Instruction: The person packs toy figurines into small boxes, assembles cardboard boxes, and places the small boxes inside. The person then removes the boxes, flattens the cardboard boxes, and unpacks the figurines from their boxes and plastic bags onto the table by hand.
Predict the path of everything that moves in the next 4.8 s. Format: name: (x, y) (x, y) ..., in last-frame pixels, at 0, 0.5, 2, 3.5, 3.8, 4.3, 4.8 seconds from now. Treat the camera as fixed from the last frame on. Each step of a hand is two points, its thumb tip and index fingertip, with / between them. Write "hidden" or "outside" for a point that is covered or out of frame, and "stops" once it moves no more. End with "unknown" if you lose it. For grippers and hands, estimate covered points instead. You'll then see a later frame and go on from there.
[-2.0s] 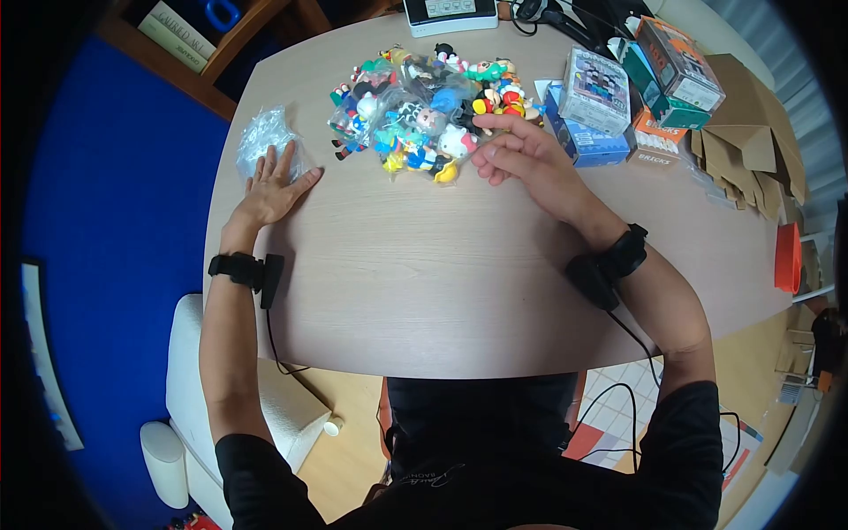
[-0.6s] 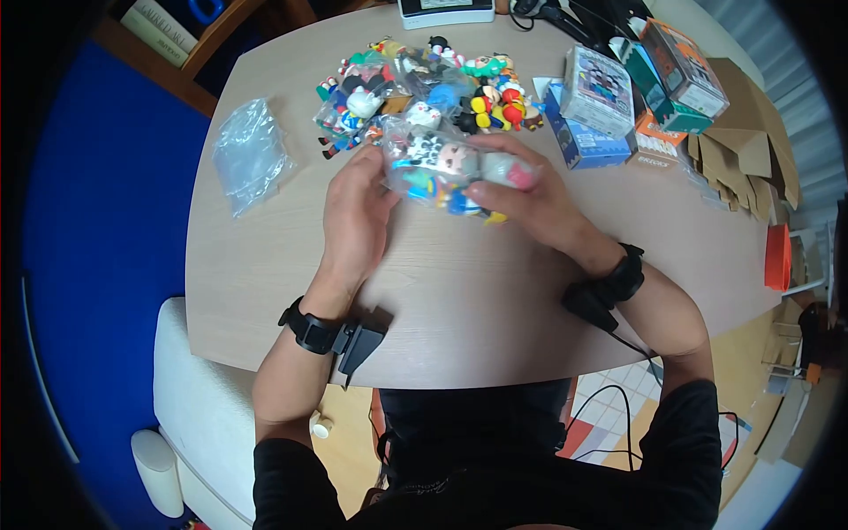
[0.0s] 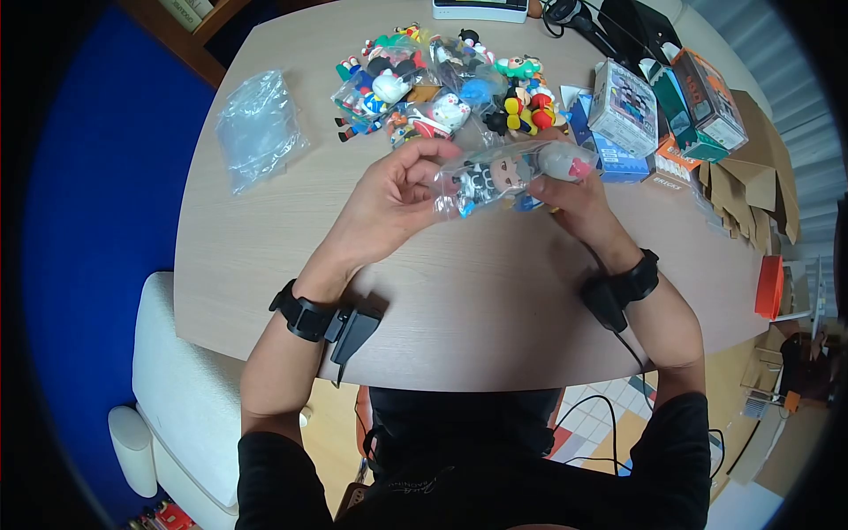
clear plastic bag: (510, 178) (509, 174) (515, 157) (506, 176) (501, 162) (509, 157) (528, 164)
cow-print figurine: (494, 175) (488, 161) (305, 102) (308, 130) stops
teal and blue figurine: (474, 203) (478, 194) (333, 101) (335, 112) stops
white cat figurine with pink bow: (566, 162) (566, 158) (576, 145) (549, 148) (537, 127) (525, 139) (483, 190)
yellow-haired figurine in blue: (535, 201) (535, 202) (552, 187) (532, 195) (532, 178) (544, 171) (563, 170)
left hand: (460, 202)/(461, 157) (442, 189)/(449, 167) (308, 115)/(310, 113) (463, 207)/(479, 164) (459, 199)/(468, 145) (466, 198)/(474, 146) (458, 189)/(487, 163)
right hand: (527, 180)/(521, 147) (534, 176)/(522, 143) (554, 156)/(542, 135) (564, 131)/(533, 118) (556, 134)/(539, 123) (579, 121)/(565, 121) (610, 113)/(583, 120)

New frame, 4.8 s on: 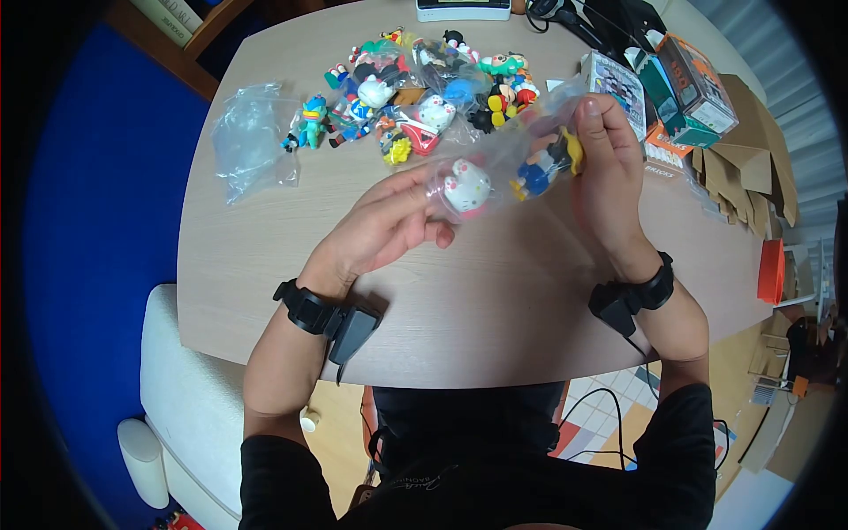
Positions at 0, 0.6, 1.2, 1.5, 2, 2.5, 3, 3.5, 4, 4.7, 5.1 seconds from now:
clear plastic bag: (510, 159) (492, 184) (487, 185) (491, 170) (508, 138) (492, 169) (511, 178) (539, 178) (474, 193) (467, 154) (463, 174)
white cat figurine with pink bow: (466, 187) (366, 132) (340, 158) (328, 171) stops
yellow-haired figurine in blue: (547, 163) (532, 178) (531, 179) (542, 165) (545, 157) (542, 176) (537, 189) (494, 198) (511, 260) (448, 246) (342, 108)
left hand: (443, 188)/(472, 161) (350, 137)/(367, 102) (332, 132)/(344, 108) (393, 186)/(413, 195) (428, 195)/(449, 178) (425, 187)/(448, 172) (466, 208)/(486, 180) (460, 204)/(479, 167) (488, 296)/(513, 241) (417, 260)/(432, 225) (342, 131)/(333, 88)
right hand: (589, 102)/(563, 111) (553, 120)/(540, 130) (548, 125)/(529, 131) (567, 120)/(546, 122) (570, 116)/(559, 118) (569, 123)/(565, 126) (568, 135)/(567, 133) (615, 141)/(606, 130) (587, 128)/(570, 135) (544, 133)/(532, 138) (540, 139)/(524, 145)

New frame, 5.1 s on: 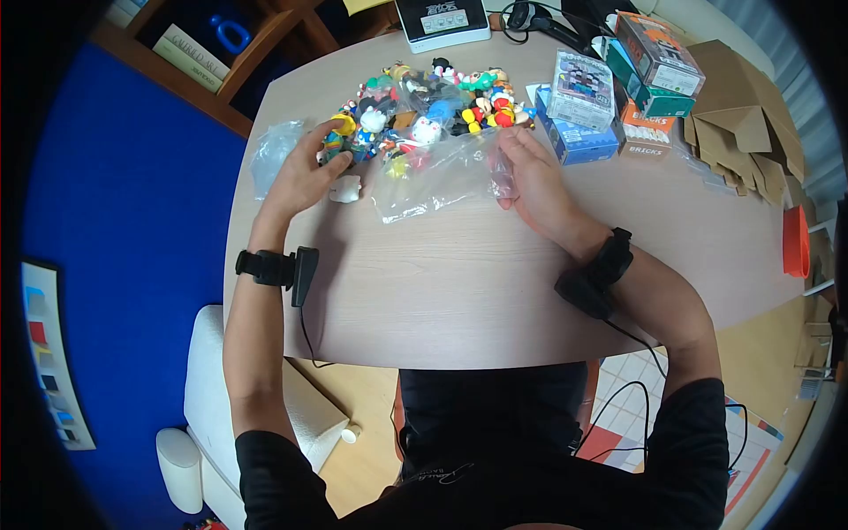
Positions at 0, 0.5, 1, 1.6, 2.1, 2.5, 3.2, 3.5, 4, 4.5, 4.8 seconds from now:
clear plastic bag: (440, 176) (444, 187) (446, 176) (287, 163) (291, 154) (285, 161) stops
clear plastic bag: (378, 94) (378, 94) (378, 94) (378, 94) (378, 94) (378, 94) (370, 100) (297, 81) (437, 175) (408, 171) (449, 168)
Minnie Mouse figurine: hidden hidden hidden hidden hidden hidden (369, 100) (293, 70) (420, 162) (383, 173) (426, 178)
Hello Kitty figurine in blue overalls: hidden hidden hidden hidden hidden hidden hidden (310, 104) (429, 203) (405, 192) hidden
blue-jacketed figurine on green skateboard: hidden hidden hidden hidden hidden hidden hidden (322, 99) (451, 192) (423, 172) (460, 158)
left hand: (348, 155)/(339, 121) (357, 135)/(331, 106) (406, 185)/(414, 183) (254, 134)/(237, 131) (319, 163)/(304, 146) (306, 153)/(292, 129) (376, 110)/(359, 89) (284, 85)/(293, 78) (419, 170)/(428, 144) (376, 163)/(389, 145) (375, 163)/(408, 149)
right hand: (506, 137)/(494, 145) (496, 138)/(484, 151) (478, 165)/(473, 156) (468, 175)/(454, 160) (469, 174)/(452, 162) (467, 181)/(449, 169) (673, 382)/(690, 399) (723, 498)/(722, 496) (586, 451)/(598, 364) (466, 187)/(459, 184) (496, 156)/(481, 152)

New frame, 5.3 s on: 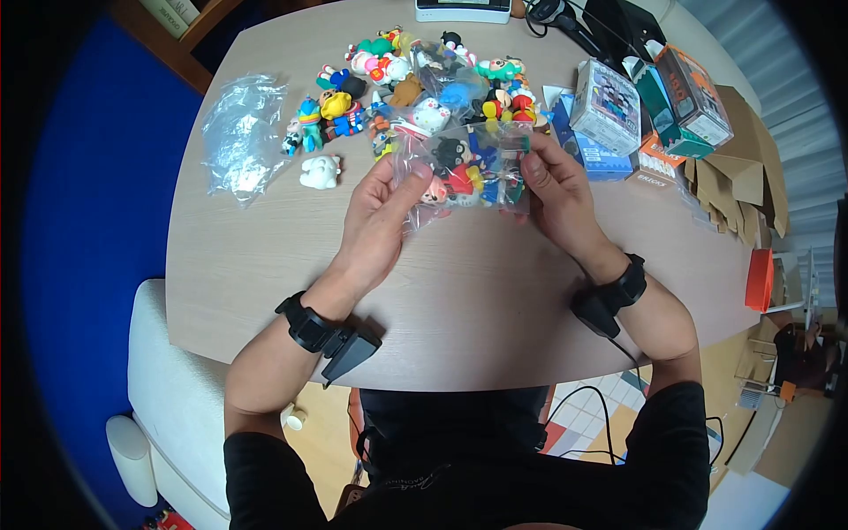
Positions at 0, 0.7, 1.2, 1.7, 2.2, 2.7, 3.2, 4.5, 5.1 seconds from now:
clear plastic bag: (464, 172) (471, 164) (456, 224) (478, 268) (472, 217) (474, 206) (476, 229) (454, 211) (483, 230)
Minnie Mouse figurine: (445, 184) (466, 178) (445, 232) (456, 272) (460, 205) (452, 210) (457, 232) (416, 141) (416, 141)
Hello Kitty figurine in blue overalls: hidden hidden (453, 258) (447, 236) (441, 214) (436, 194) hidden (427, 199) (470, 212)
blue-jacketed figurine on green skateboard: (485, 159) (501, 150) (491, 252) (494, 294) (445, 242) (416, 246) (418, 260) (428, 240) (453, 250)
left hand: (418, 163)/(437, 155) (411, 169)/(417, 159) (393, 162)/(426, 158) (425, 180)/(438, 187) (442, 179)/(463, 183) (441, 205)/(456, 192) (454, 219)/(465, 185) (415, 224)/(440, 173) (456, 229)/(453, 193)
right hand: (529, 152)/(504, 142) (541, 144)/(516, 132) (514, 195)/(493, 190) (489, 228)/(482, 220) (538, 175)/(524, 175) (521, 187)/(504, 187) (486, 231)/(475, 217) (554, 175)/(544, 185) (504, 232)/(492, 206)

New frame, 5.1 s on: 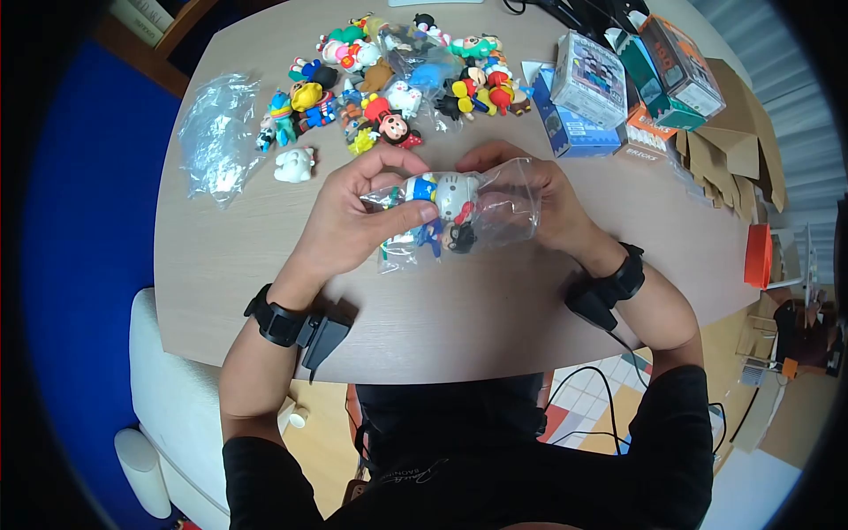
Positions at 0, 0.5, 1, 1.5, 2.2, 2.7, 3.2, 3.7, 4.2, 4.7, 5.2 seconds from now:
clear plastic bag: (457, 212) (455, 211) (460, 203) (414, 195) (411, 199) (418, 197) (430, 208) (441, 179) (436, 174) (443, 183) (201, 90)
Hello Kitty figurine in blue overalls: (444, 193) (448, 192) (465, 180) (495, 141) (414, 109) (428, 137) (443, 166) stops
blue-jacketed figurine on green skateboard: (429, 236) (434, 234) (450, 221) (399, 211) (401, 217) (394, 223) (406, 221) (430, 191) (428, 175) (441, 193) (462, 86)
left hand: (431, 213)/(425, 175) (435, 217)/(430, 183) (426, 195)/(438, 176) (361, 150)/(381, 164) (348, 155)/(365, 177) (357, 151)/(369, 175) (379, 164)/(392, 173) (383, 147)/(385, 161) (372, 145)/(377, 146) (361, 148)/(368, 168) (152, 143)/(175, 138)
right hand: (484, 213)/(469, 187) (472, 229)/(453, 185) (478, 209)/(463, 172) (507, 160)/(488, 141) (502, 148)/(474, 140) (449, 225)/(436, 210) (448, 247)/(423, 200) (458, 185)/(443, 175) (451, 199)/(435, 170) (463, 226)/(440, 184) (473, 119)/(439, 117)

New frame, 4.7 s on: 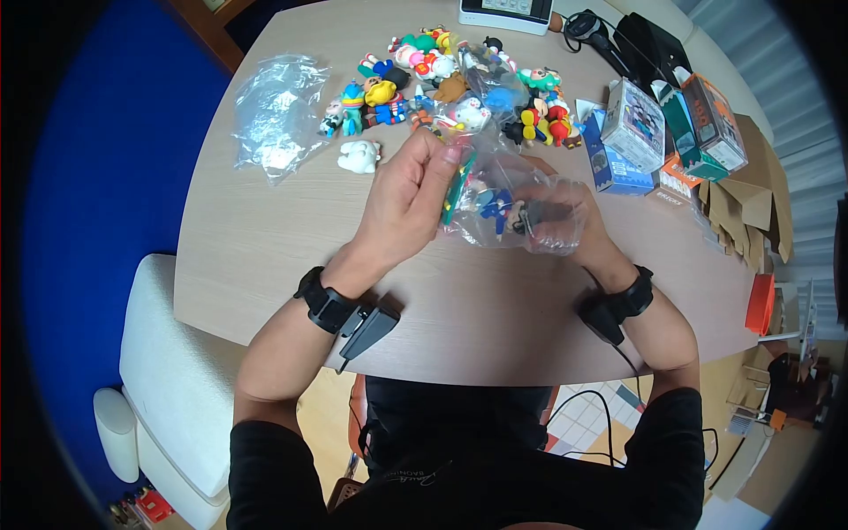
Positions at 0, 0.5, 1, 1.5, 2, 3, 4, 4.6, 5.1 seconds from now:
clear plastic bag: (510, 199) (287, 59) (264, 88) (290, 105) stops
blue-jacketed figurine on green skateboard: (496, 208) (530, 114) (434, 93) (434, 93) (434, 93) hidden hidden hidden hidden
clear plastic bag of dark figurines: (490, 79) (490, 79) (490, 79) (490, 79) (490, 79) (486, 83) (460, 135) (373, 100) (438, 120)
blue hooded figurine: (500, 99) (500, 99) (500, 99) (500, 99) (500, 99) (502, 102) (491, 274) (536, 141) (506, 80)
left hand: (450, 152)/(448, 173) (221, 98)/(247, 100) (243, 106)/(258, 93) (248, 128)/(271, 137) (318, 104)/(302, 73) (508, 79)/(451, 92) (450, 142)/(453, 123) (334, 103)/(356, 83) (410, 129)/(427, 106)
right hand: (521, 240)/(507, 199) (547, 147)/(514, 139) (553, 162)/(536, 138) (548, 170)/(529, 150) (545, 172)/(525, 156) (538, 179)/(522, 167) (515, 258)/(509, 195) (537, 165)/(536, 122) (538, 182)/(526, 158)

